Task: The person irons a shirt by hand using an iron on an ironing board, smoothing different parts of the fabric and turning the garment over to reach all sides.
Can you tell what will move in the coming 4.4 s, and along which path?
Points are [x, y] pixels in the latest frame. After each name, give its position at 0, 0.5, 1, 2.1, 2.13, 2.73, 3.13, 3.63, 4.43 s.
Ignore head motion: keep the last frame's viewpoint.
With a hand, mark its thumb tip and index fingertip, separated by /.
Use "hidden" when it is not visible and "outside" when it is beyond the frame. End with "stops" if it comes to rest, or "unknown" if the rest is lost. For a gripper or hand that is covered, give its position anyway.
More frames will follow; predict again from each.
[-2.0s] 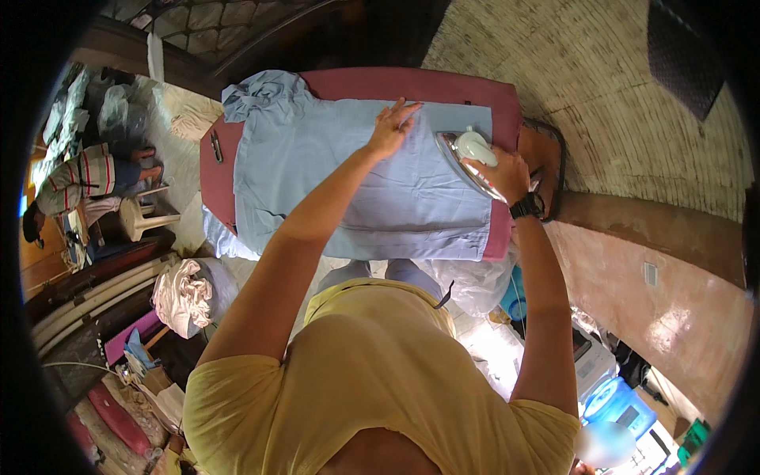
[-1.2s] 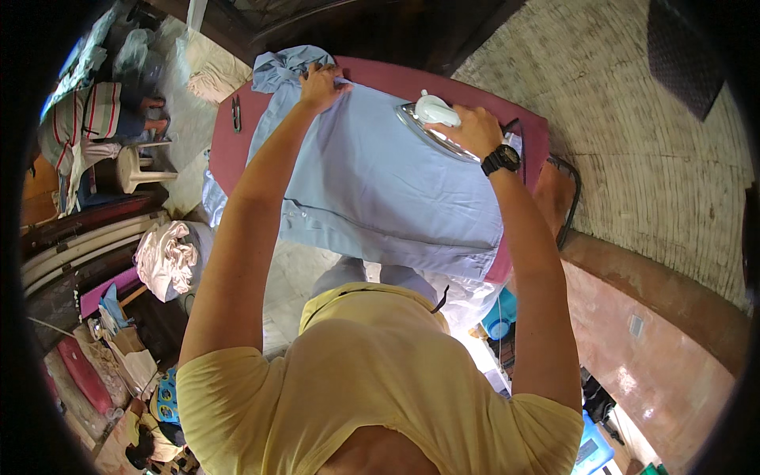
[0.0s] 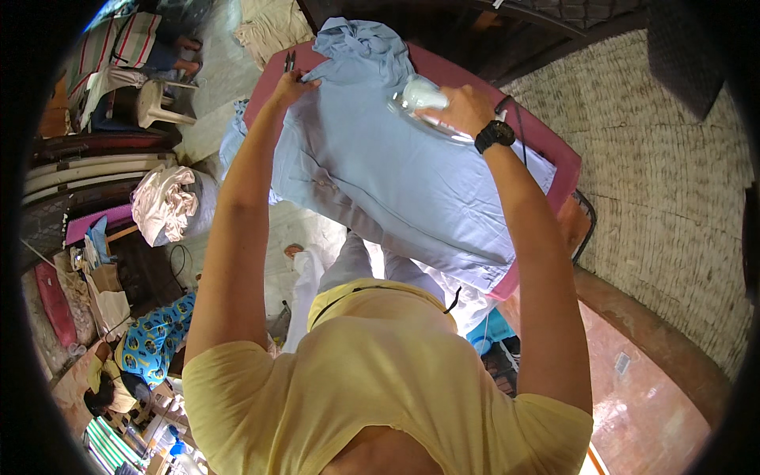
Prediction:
white and chrome iron: [432, 109] [369, 114] [339, 98] [329, 96] [332, 93] [309, 102] [301, 110] [302, 113] [331, 154]
light blue button shirt: [386, 166] [371, 164] [347, 157] [336, 166] [337, 166] [340, 163] [337, 169] [339, 175] [391, 147]
left hand: [316, 83]/[300, 83] [303, 79]/[299, 77] [292, 82]/[291, 70] [278, 114]/[283, 110] [277, 115]/[283, 112] [283, 117]/[276, 115] [280, 118]/[276, 116] [270, 111]/[274, 111] [292, 113]/[283, 113]
right hand: [415, 113]/[437, 98] [358, 113]/[384, 97] [320, 102]/[351, 89] [311, 95]/[341, 83] [311, 95]/[341, 83] [291, 112]/[316, 94] [284, 117]/[309, 99] [287, 121]/[310, 103] [318, 162]/[337, 141]

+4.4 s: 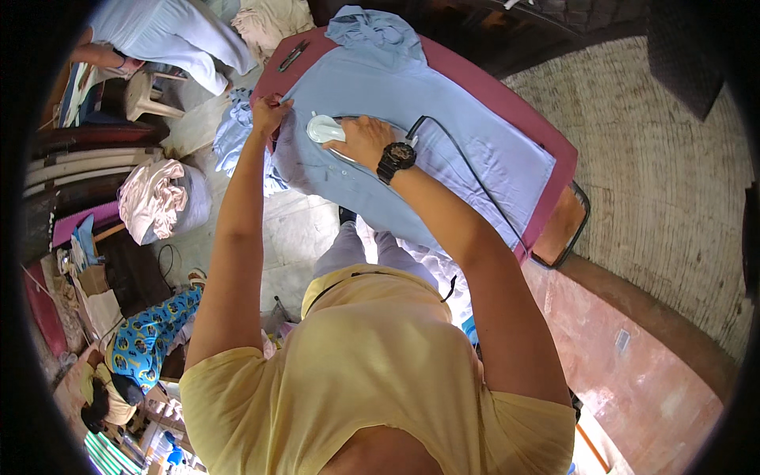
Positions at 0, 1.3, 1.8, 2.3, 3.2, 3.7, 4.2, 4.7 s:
white and chrome iron: [341, 141] [469, 209] [504, 222] [441, 172] [434, 137] [511, 169] [439, 115] [487, 176]
light blue button shirt: [410, 133] [399, 148] [395, 147] [393, 137] [422, 159] stops
left hand: [293, 102]/[283, 103] [285, 102]/[275, 98] [284, 97]/[269, 90] [288, 95]/[272, 86] [339, 112]/[337, 88] [340, 112]/[339, 87] [364, 114]/[368, 96] [434, 140]/[445, 123]
right hand: [328, 149]/[346, 129] [471, 208]/[473, 205] [516, 220]/[515, 229] [418, 179]/[435, 163] [410, 139]/[428, 132] [499, 166]/[510, 159] [425, 102]/[450, 107] [477, 164]/[489, 171]

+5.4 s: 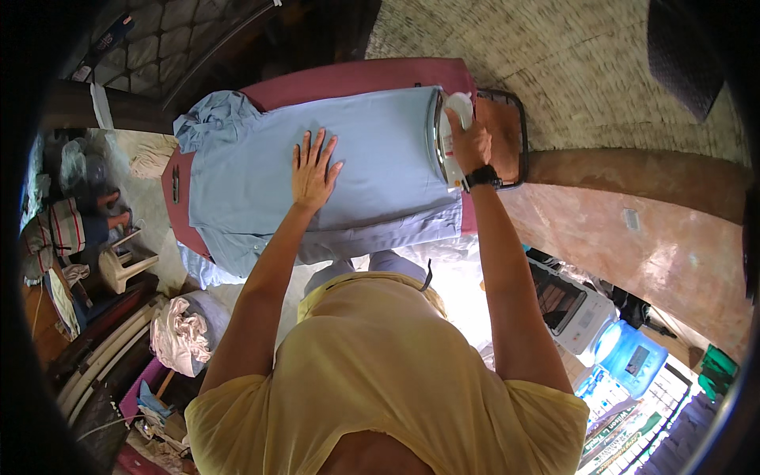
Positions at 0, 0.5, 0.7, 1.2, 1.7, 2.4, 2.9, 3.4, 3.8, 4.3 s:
white and chrome iron: [451, 137] [454, 134] [457, 146] [457, 140] [439, 124] [408, 192] [338, 202] [255, 217] [268, 219] [388, 133]
light blue button shirt: [344, 170] [344, 170] [344, 170] [344, 170] [344, 170] [312, 177] [301, 171] [287, 175] [291, 174] [295, 182]
left hand: [340, 162]/[335, 137] [340, 163]/[335, 136] [339, 163]/[333, 137] [339, 162]/[332, 135] [332, 161]/[322, 134] [208, 225]/[197, 222] [208, 208]/[201, 218] [202, 212]/[202, 212] [202, 213]/[200, 214] [198, 219]/[186, 213]
right hand: [445, 113]/[463, 129] [448, 110]/[465, 129] [452, 118]/[467, 134] [451, 111]/[467, 129] [427, 107]/[447, 117] [396, 211]/[401, 187] [327, 223]/[342, 197] [245, 238]/[258, 208] [257, 239]/[270, 213] [369, 116]/[390, 119]

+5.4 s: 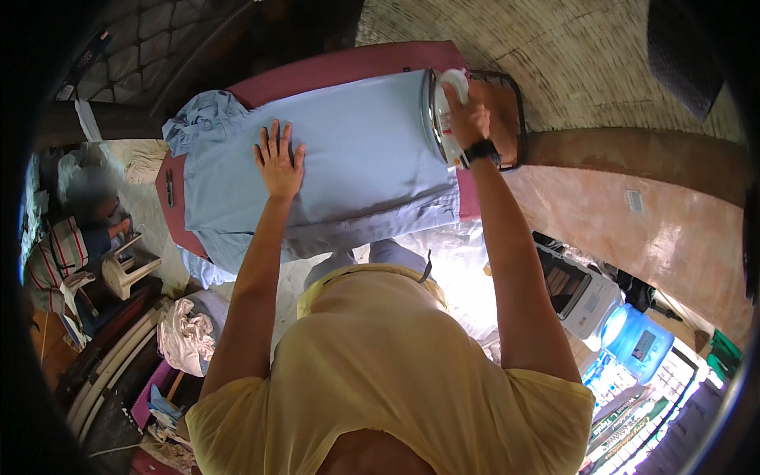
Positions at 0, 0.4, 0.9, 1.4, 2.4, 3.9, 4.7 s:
white and chrome iron: [446, 115] [451, 137] [450, 116] [456, 115] [500, 131] stops
light blue button shirt: [330, 164] [330, 164] [330, 164] [330, 164] [330, 164] [229, 289] [231, 278]
left hand: [303, 144]/[289, 124] [300, 146]/[286, 126] [300, 145]/[286, 124] [297, 147]/[285, 127] [346, 180]/[349, 169] [309, 289]/[273, 293] [201, 329]/[193, 312]
right hand: [442, 89]/[459, 108] [447, 115]/[457, 128] [441, 90]/[456, 114] [449, 85]/[463, 105] [498, 119]/[521, 117] [177, 354]/[143, 338] [288, 419]/[103, 327]

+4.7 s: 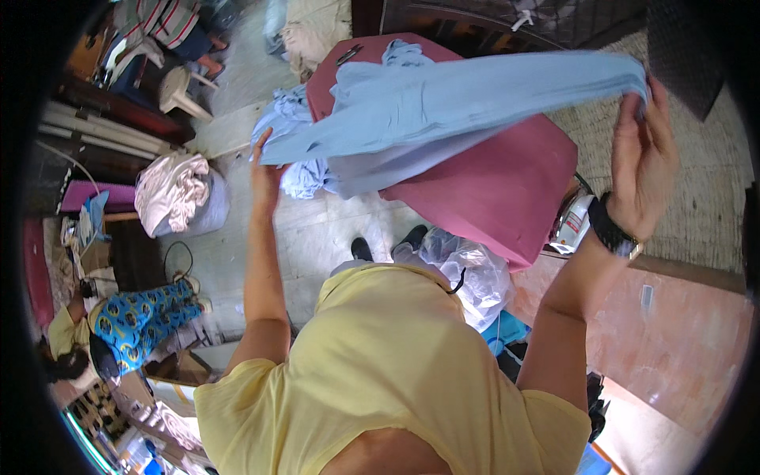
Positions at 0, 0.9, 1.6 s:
light blue button shirt: [422, 113] [587, 82] [446, 179]

